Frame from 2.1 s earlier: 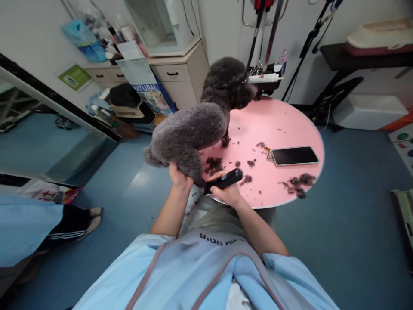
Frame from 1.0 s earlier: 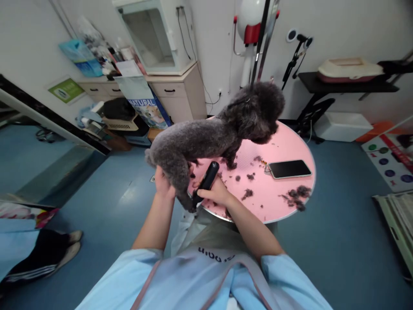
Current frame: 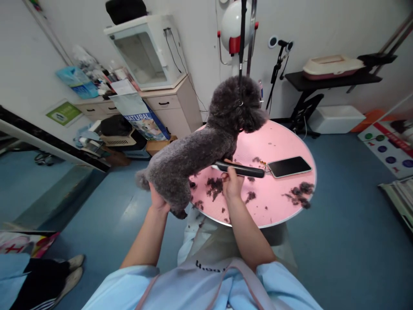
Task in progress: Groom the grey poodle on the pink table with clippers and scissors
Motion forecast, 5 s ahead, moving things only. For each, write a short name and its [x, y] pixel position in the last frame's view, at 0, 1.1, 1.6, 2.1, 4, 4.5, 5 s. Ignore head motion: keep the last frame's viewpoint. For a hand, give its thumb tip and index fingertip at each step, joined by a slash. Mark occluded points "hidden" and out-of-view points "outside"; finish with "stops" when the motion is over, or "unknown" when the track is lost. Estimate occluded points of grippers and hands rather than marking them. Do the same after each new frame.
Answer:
grey poodle: [201, 148] [200, 154] [200, 153] [205, 147] [206, 138] [207, 140] [207, 134]
black and white hair clipper: [237, 170] [226, 169] [235, 166] [233, 192] [228, 167] [230, 177] [227, 166]
left hand: [150, 173]/[168, 164] [157, 172]/[171, 166] [159, 176]/[171, 171] [165, 160]/[167, 153] [195, 153]/[202, 159] [203, 172]/[203, 169] [200, 175]/[198, 173]
right hand: [228, 165]/[231, 163] [218, 163]/[218, 164] [216, 167]/[216, 162] [225, 195]/[226, 190] [219, 167]/[225, 161] [215, 175]/[224, 167] [219, 169]/[223, 162]

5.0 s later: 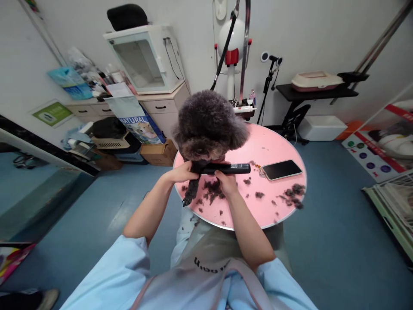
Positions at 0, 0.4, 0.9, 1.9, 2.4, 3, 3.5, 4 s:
black and white hair clipper: [225, 169] [224, 167] [216, 170] [215, 168] [206, 187] [213, 189] [197, 181] [214, 192]
left hand: [198, 177]/[196, 175] [197, 179]/[200, 175] [205, 171]/[205, 171] [200, 163]/[205, 159] [202, 163]/[200, 167] [195, 168]/[196, 159] [193, 171]/[199, 167] [196, 172]/[199, 168]
right hand: [216, 171]/[221, 165] [213, 171]/[216, 167] [207, 174]/[211, 173] [204, 175]/[208, 170] [198, 192]/[203, 186] [203, 184]/[206, 174] [197, 180]/[193, 172] [213, 184]/[206, 181]

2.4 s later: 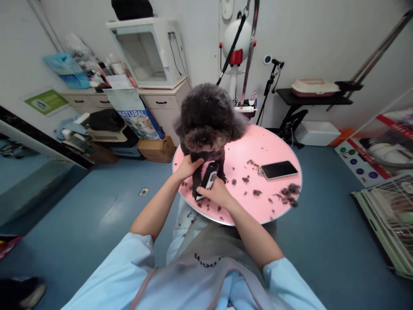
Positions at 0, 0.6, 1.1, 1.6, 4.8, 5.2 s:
grey poodle: [205, 131] [205, 132] [207, 132] [209, 131] [172, 147] [176, 148]
black and white hair clipper: [207, 180] [214, 183] [197, 174] [214, 186] [226, 170] [218, 189]
left hand: [204, 157]/[201, 161] [197, 161]/[198, 153] [196, 164]/[201, 161] [199, 165]/[202, 161] [206, 137]/[206, 150] unknown
right hand: [199, 184]/[205, 179] [204, 177]/[208, 168] [198, 174]/[194, 166] [213, 179]/[206, 176] [215, 181]/[218, 176] [211, 199]/[215, 196]

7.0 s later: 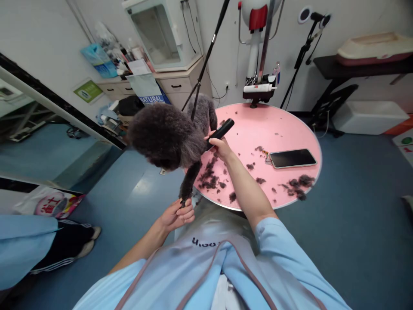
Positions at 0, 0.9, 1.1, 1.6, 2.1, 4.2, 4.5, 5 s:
grey poodle: [177, 138] [162, 130] [162, 126] [166, 125] [172, 127] [172, 134] [175, 122] [138, 47]
black and white hair clipper: [218, 135] [209, 157] [211, 153] [205, 138] [195, 142] [189, 186] [183, 186] [221, 92]
left hand: [187, 202]/[186, 208] [184, 206]/[181, 212] [181, 201]/[182, 207] [186, 194]/[186, 205] [194, 193]/[188, 200] [194, 159]/[195, 160] [178, 157]/[176, 163] [118, 99]/[117, 102]
right hand: [211, 138]/[212, 134] [206, 153]/[205, 158] [207, 147]/[206, 154] [192, 147]/[199, 140] [185, 151]/[197, 142] [180, 194]/[186, 189] [174, 193]/[178, 188] [196, 98]/[208, 94]

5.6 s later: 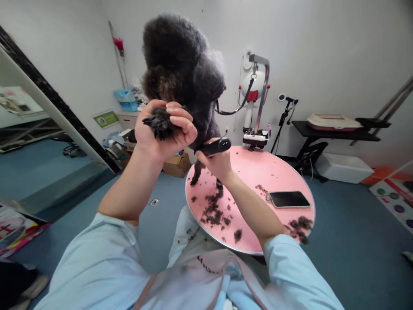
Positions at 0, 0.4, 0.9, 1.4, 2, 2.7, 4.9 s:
grey poodle: [190, 99] [186, 99] [188, 99] [189, 95] [191, 76] [189, 74] [170, 91]
black and white hair clipper: [214, 147] [213, 155] [218, 131] [220, 153] [224, 161] [219, 152] [215, 176]
left hand: [167, 103]/[170, 107] [164, 98]/[163, 102] [156, 102]/[152, 108] [159, 95]/[156, 104] [183, 75]/[180, 82] [230, 43]/[238, 54] [217, 23]/[239, 31]
right hand: [201, 151]/[208, 147] [203, 154]/[210, 148] [204, 140]/[210, 137] [203, 151]/[211, 145] [210, 159]/[218, 152] [205, 153]/[217, 142] [206, 174]/[209, 167]

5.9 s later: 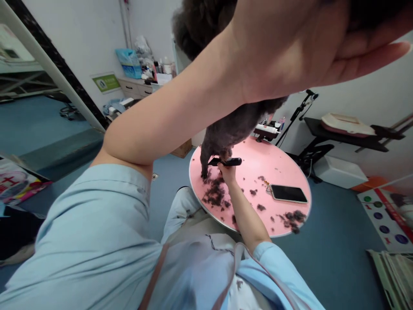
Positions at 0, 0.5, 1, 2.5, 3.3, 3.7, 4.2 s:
grey poodle: [231, 122] [233, 122] [259, 52] [214, 151] [210, 142] [211, 129] [211, 125]
black and white hair clipper: [225, 162] [220, 168] [254, 184] [291, 196] stops
right hand: [218, 158]/[220, 153] [215, 168]/[218, 165] [250, 184]/[251, 184] [289, 204]/[287, 195] stops

